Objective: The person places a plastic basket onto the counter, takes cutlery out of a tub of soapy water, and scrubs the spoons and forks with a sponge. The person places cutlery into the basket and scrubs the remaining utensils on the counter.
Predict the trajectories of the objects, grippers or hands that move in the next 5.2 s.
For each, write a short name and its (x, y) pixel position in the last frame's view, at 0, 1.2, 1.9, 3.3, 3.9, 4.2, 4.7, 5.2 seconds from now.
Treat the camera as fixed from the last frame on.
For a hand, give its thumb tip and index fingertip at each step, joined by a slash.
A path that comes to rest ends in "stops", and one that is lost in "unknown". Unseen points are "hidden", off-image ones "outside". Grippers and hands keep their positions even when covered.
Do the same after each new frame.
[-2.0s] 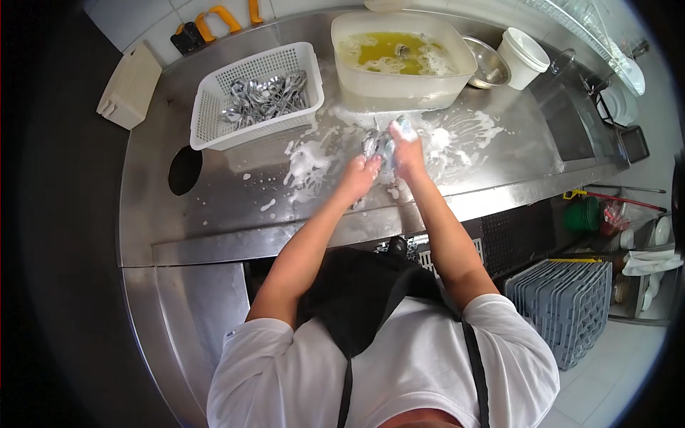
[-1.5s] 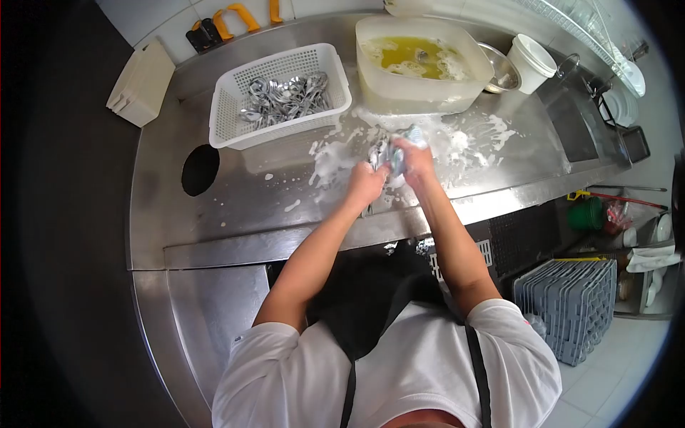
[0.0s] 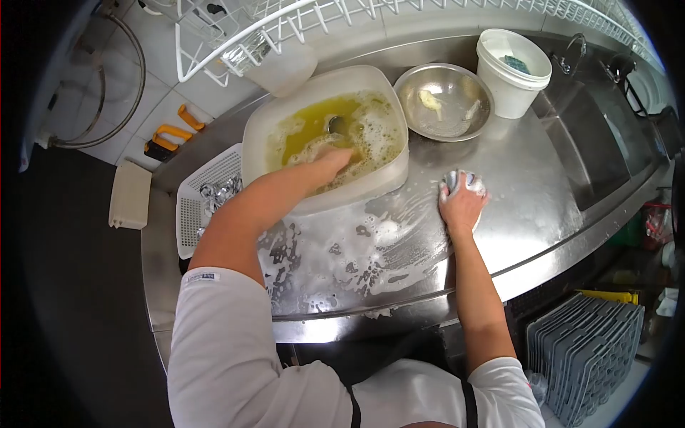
large bunch of spoons and forks: hidden hidden hidden hidden (353, 115) (375, 115) (376, 126) (382, 128)
left hand: (353, 155)/(344, 157) (337, 135)/(340, 142) (334, 148)/(331, 147) (387, 135)/(372, 134) (368, 136)/(351, 132) (385, 144)/(380, 138) (389, 152)/(387, 133) (386, 154)/(376, 127)

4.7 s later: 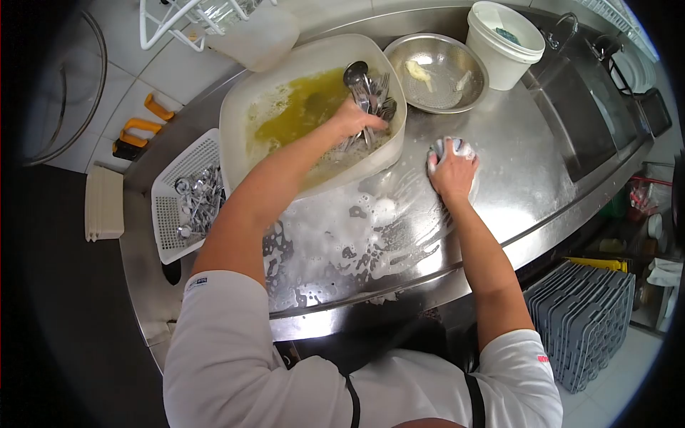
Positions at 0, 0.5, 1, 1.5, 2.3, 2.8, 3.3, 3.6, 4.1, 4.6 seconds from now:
soapy blue-green sponge: (452, 151) (452, 151) (451, 152) (452, 152) (424, 201) (424, 201) (420, 180) (323, 246) (312, 239) (249, 273)
large bunch of spoons and forks: (367, 98) (373, 100) (280, 107) (221, 110) (271, 273) (303, 258) (300, 253) (291, 270) (207, 377) (207, 377)
left hand: (384, 125)/(378, 105) (380, 127)/(366, 99) (296, 94)/(282, 84) (190, 94)/(199, 88) (265, 264)/(264, 258) (295, 260)/(288, 254) (294, 274)/(252, 278) (319, 266)/(271, 256) (272, 277)/(268, 273) (275, 283)/(271, 277)
right hand: (437, 155)/(449, 141) (436, 154)/(449, 140) (435, 155)/(448, 141) (436, 154)/(455, 135) (296, 285)/(302, 272) (375, 245)/(390, 225) (421, 175)/(428, 157) (332, 235)/(328, 214) (330, 223)/(321, 206) (262, 257)/(261, 239)

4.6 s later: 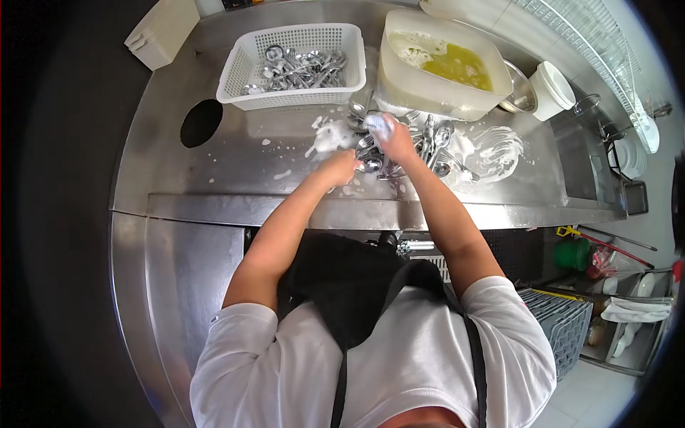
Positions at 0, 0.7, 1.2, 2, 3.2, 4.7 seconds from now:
soapy blue-green sponge: (378, 126) (399, 109) (388, 119) (468, 111) (465, 168) (451, 136)
handful of steel spoons: (366, 158) (376, 125) (365, 135) (277, 59) hidden hidden
handful of spoons and forks: hidden hidden hidden hidden (448, 141) (401, 129)
left hand: (360, 164)/(351, 161) (381, 136)/(379, 138) (373, 152)/(360, 128) (288, 60)/(292, 65) (438, 163)/(428, 149) (411, 143)/(415, 134)
right hand: (374, 128)/(381, 113) (393, 110)/(384, 106) (368, 132)/(373, 114) (450, 106)/(461, 102) (456, 156)/(451, 154) (438, 131)/(436, 123)

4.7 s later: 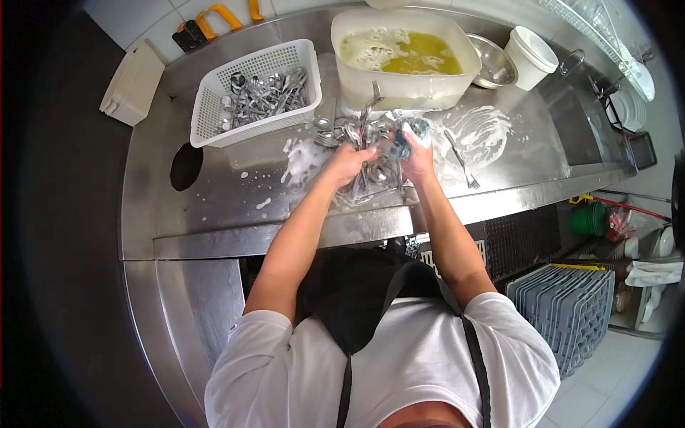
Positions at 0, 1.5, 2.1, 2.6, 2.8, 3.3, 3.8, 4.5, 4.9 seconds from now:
soapy blue-green sponge: (410, 136) (388, 130) (396, 119) (389, 132) (371, 132) (366, 132) (399, 123) (459, 161) (424, 180)
handful of spoons and forks: (364, 137) (365, 157) (324, 164) (303, 167) (337, 163) (354, 165) (305, 152) (237, 86) hidden
left hand: (376, 150)/(380, 139) (376, 170)/(372, 164) (333, 149)/(333, 154) (308, 150)/(314, 153) (350, 160)/(350, 160) (372, 180)/(373, 173) (298, 133)/(308, 141) (241, 86)/(234, 84) (361, 144)/(332, 118)
right hand: (400, 131)/(399, 123) (373, 122)/(380, 123) (377, 122)/(381, 116) (373, 140)/(375, 129) (370, 137)/(369, 124) (361, 138)/(363, 123) (399, 115)/(406, 101) (457, 157)/(463, 146) (416, 194)/(434, 162)

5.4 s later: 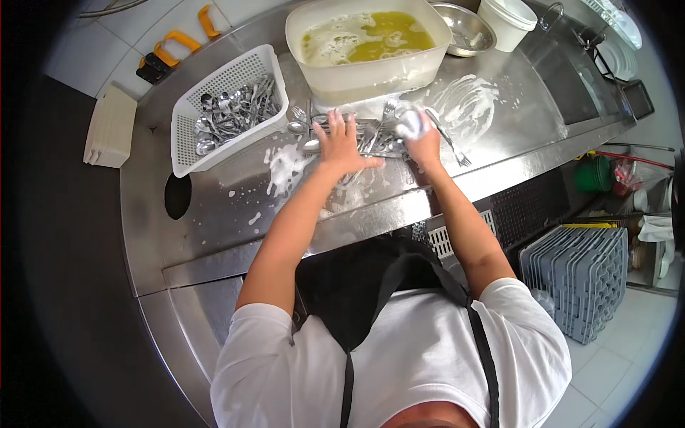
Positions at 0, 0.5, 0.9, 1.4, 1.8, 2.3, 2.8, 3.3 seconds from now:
soapy blue-green sponge: (411, 124) (429, 131) (386, 121) (377, 143) (422, 128) (372, 129) (355, 106) (322, 164)
handful of steel cutlery: (359, 139) (368, 143) (376, 154) (369, 173) (369, 167) (351, 159) (320, 167) (285, 177)
left hand: (380, 163)/(351, 117) (362, 148)/(360, 143) (377, 166)/(366, 159) (380, 192)/(363, 161) (368, 181)/(361, 159) (372, 167)/(369, 150) (324, 150)/(328, 160) (267, 160)/(285, 169)
right hand: (399, 131)/(414, 108) (414, 134)/(425, 115) (386, 122)/(392, 112) (371, 140)/(379, 136) (429, 123)/(417, 118) (354, 135)/(362, 117) (363, 95)/(358, 104) (318, 178)/(315, 152)

